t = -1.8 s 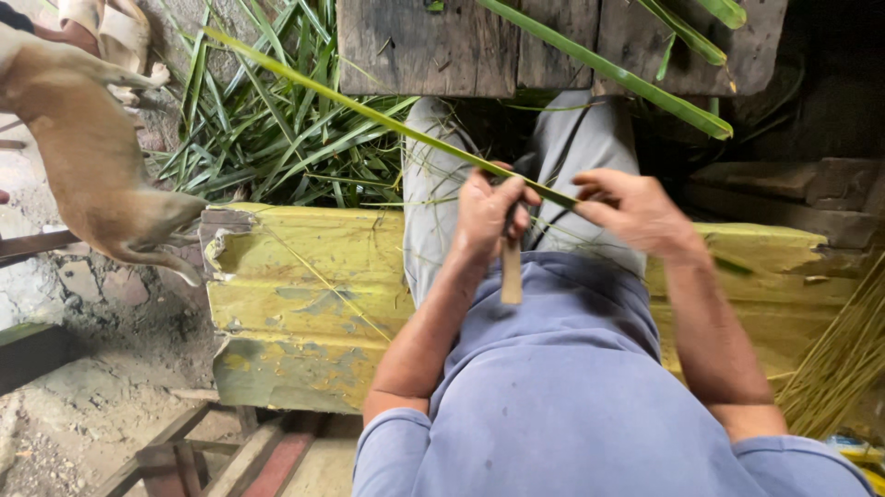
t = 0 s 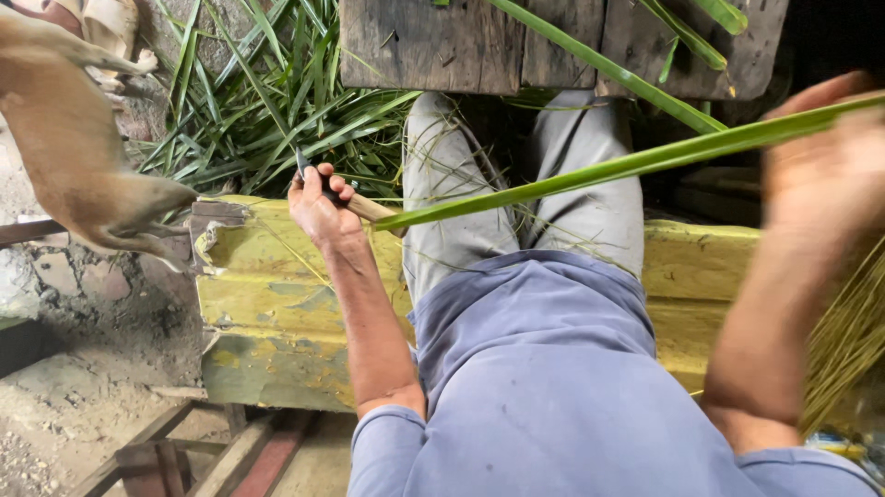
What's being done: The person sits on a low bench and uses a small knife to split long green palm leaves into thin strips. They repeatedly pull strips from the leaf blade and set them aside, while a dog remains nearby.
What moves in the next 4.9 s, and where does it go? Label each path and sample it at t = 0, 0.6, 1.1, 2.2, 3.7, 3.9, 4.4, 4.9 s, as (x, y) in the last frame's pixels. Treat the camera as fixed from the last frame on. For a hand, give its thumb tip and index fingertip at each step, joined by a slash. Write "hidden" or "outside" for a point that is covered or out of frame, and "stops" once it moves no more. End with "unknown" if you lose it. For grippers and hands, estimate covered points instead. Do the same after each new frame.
small knife with wooden handle: (346, 197) (332, 220) (476, 238) (472, 226) (338, 213) (446, 241) (505, 260) (506, 259)
long green palm leaf: hidden (562, 135) (536, 148) (532, 192) (575, 117) (535, 141) (541, 177) (540, 183)
left hand: (310, 170)/(309, 171) (286, 189)/(277, 195) (477, 184)/(465, 171) (473, 169)/(461, 166) (277, 169)/(297, 175) (425, 169)/(429, 173) (534, 210)/(544, 187) (536, 201)/(542, 187)

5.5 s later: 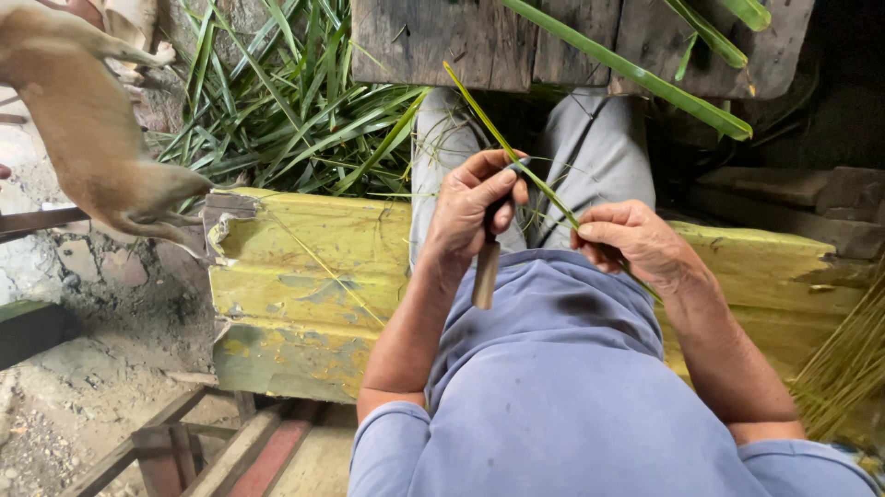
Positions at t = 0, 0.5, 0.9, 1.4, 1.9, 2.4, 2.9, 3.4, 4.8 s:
small knife with wooden handle: (492, 237) (468, 223) (444, 209) (514, 253) (505, 272) (514, 271) (481, 246) (462, 234) (464, 231)
long green palm leaf: (550, 196) (550, 210) (552, 214) (570, 199) (559, 203) (550, 199) (540, 211) (543, 213) (573, 215)
left hand: (513, 171)/(519, 153) (474, 151)/(476, 132) (414, 136)/(408, 122) (544, 196)/(552, 176) (540, 221)/(553, 199) (547, 220)/(558, 201) (499, 182)/(503, 160) (466, 163)/(466, 140) (462, 160)/(461, 141)
right hand: (576, 229)/(570, 236) (581, 237)/(574, 236) (593, 232)/(587, 234) (582, 207)/(572, 209) (577, 216)/(563, 215) (570, 220)/(565, 218) (569, 237)/(561, 237) (569, 240)/(570, 234) (597, 246)/(594, 247)

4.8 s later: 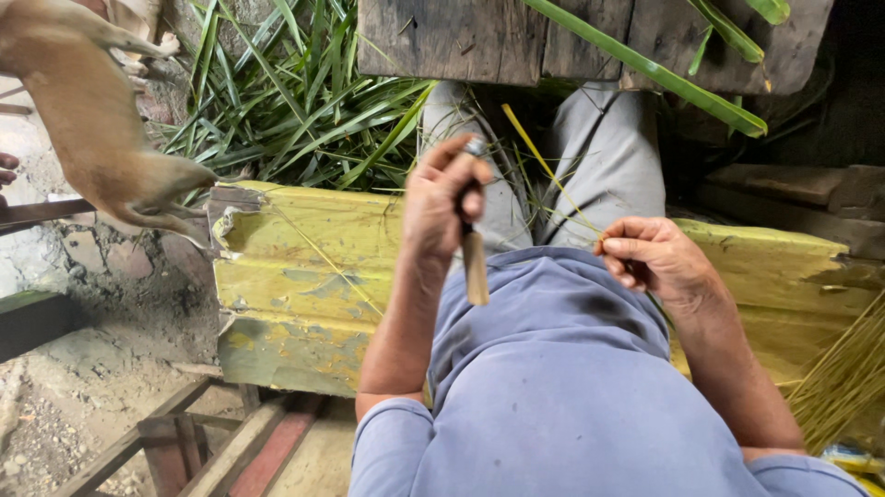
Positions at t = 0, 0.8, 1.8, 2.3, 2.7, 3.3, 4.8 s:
small knife with wooden handle: (470, 229) (457, 236) (514, 250) (531, 255) (528, 258) stops
long green palm leaf: (581, 214) (576, 221) (736, 131) (488, 78) (469, 84) (478, 87) (467, 97)
left hand: (469, 158)/(469, 138) (485, 164)/(490, 144) (535, 191)/(542, 176) (556, 200)/(563, 170) (555, 198)/(562, 166) (556, 200)/(561, 184) (554, 203)/(561, 188)
right hand: (604, 246)/(601, 247) (604, 240)/(598, 236) (587, 179)/(572, 181) (587, 195)/(582, 190) (582, 204)/(577, 200) (575, 204)/(571, 202) (576, 205)/(568, 204)

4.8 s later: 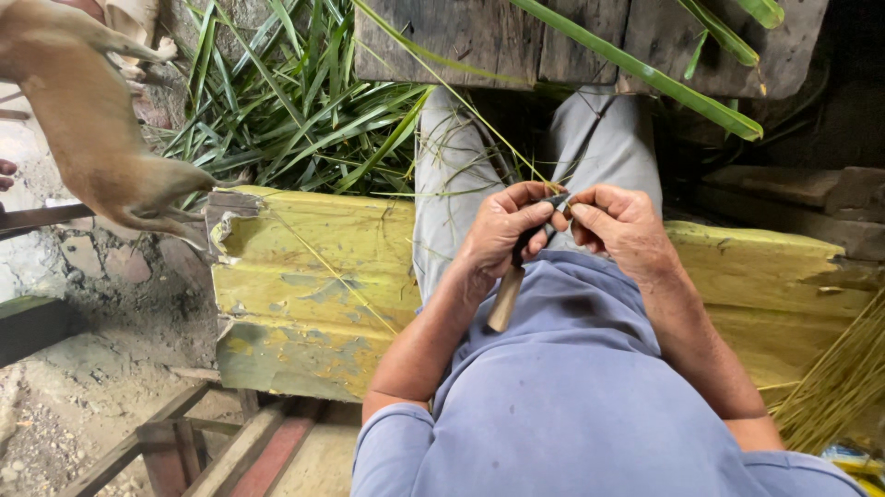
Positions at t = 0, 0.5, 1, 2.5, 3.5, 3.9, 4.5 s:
small knife with wooden handle: (519, 260) (479, 232) (458, 229) (474, 251) (485, 249) (489, 244) (504, 250)
long green palm leaf: (463, 101) (450, 117) (471, 104) (438, 97) (416, 97) (425, 103) (429, 102)
left hand: (551, 207)/(557, 191) (493, 169)/(497, 151) (473, 156)/(474, 134) (511, 184)/(517, 171) (513, 189)/(519, 173) (516, 187)/(522, 169) (528, 192)/(533, 172)
right hand: (573, 208)/(565, 207) (589, 233)/(583, 232) (631, 226)/(628, 230) (565, 209)/(560, 204) (557, 180)/(557, 179) (557, 210)/(557, 210) (542, 189)/(531, 198)

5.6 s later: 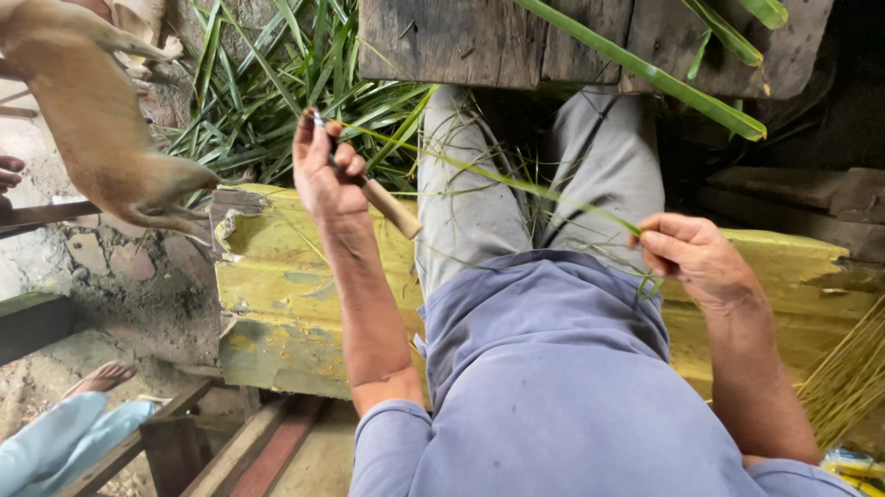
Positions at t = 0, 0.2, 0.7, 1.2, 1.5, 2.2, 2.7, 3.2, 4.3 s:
small knife with wooden handle: (365, 182) (456, 228) (519, 255) (421, 218) (471, 249) (519, 260) (419, 202) (519, 254) (447, 209)
long green palm leaf: (491, 175) (555, 98) (512, 108) (543, 86) (482, 88) (502, 142) (537, 175) (513, 151) (512, 185)
left hand: (323, 127)/(318, 112) (452, 155)/(438, 140) (549, 198)/(554, 177) (443, 160)/(444, 143) (496, 183)/(497, 165) (546, 197)/(550, 176) (408, 135)/(400, 115) (543, 190)/(546, 173) (431, 141)/(426, 126)
right hand: (639, 239)/(631, 242) (611, 208)/(609, 201) (573, 206)/(572, 200) (593, 182)/(596, 172) (573, 194)/(574, 190) (570, 196)/(566, 193) (616, 227)/(617, 220) (574, 202)/(577, 191) (596, 245)/(588, 241)

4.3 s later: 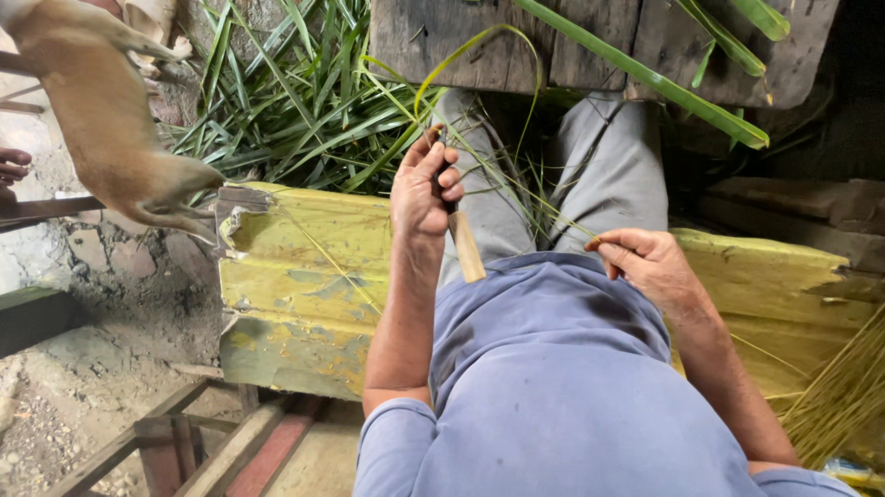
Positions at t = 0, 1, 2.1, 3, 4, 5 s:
small knife with wooden handle: (454, 210) (388, 197) (320, 238) (214, 251) (464, 211) (464, 208)
long green palm leaf: (519, 188) (565, 174) (530, 220) (789, 78) hidden hidden
left hand: (440, 143)/(435, 128) (363, 134)/(361, 115) (275, 184)/(264, 183) (179, 217)/(169, 223) (466, 160)/(480, 139) (466, 160)/(478, 143)
right hand: (601, 249)/(593, 245) (633, 231)/(625, 236) (668, 251)/(660, 249) (809, 68)/(814, 56) unknown

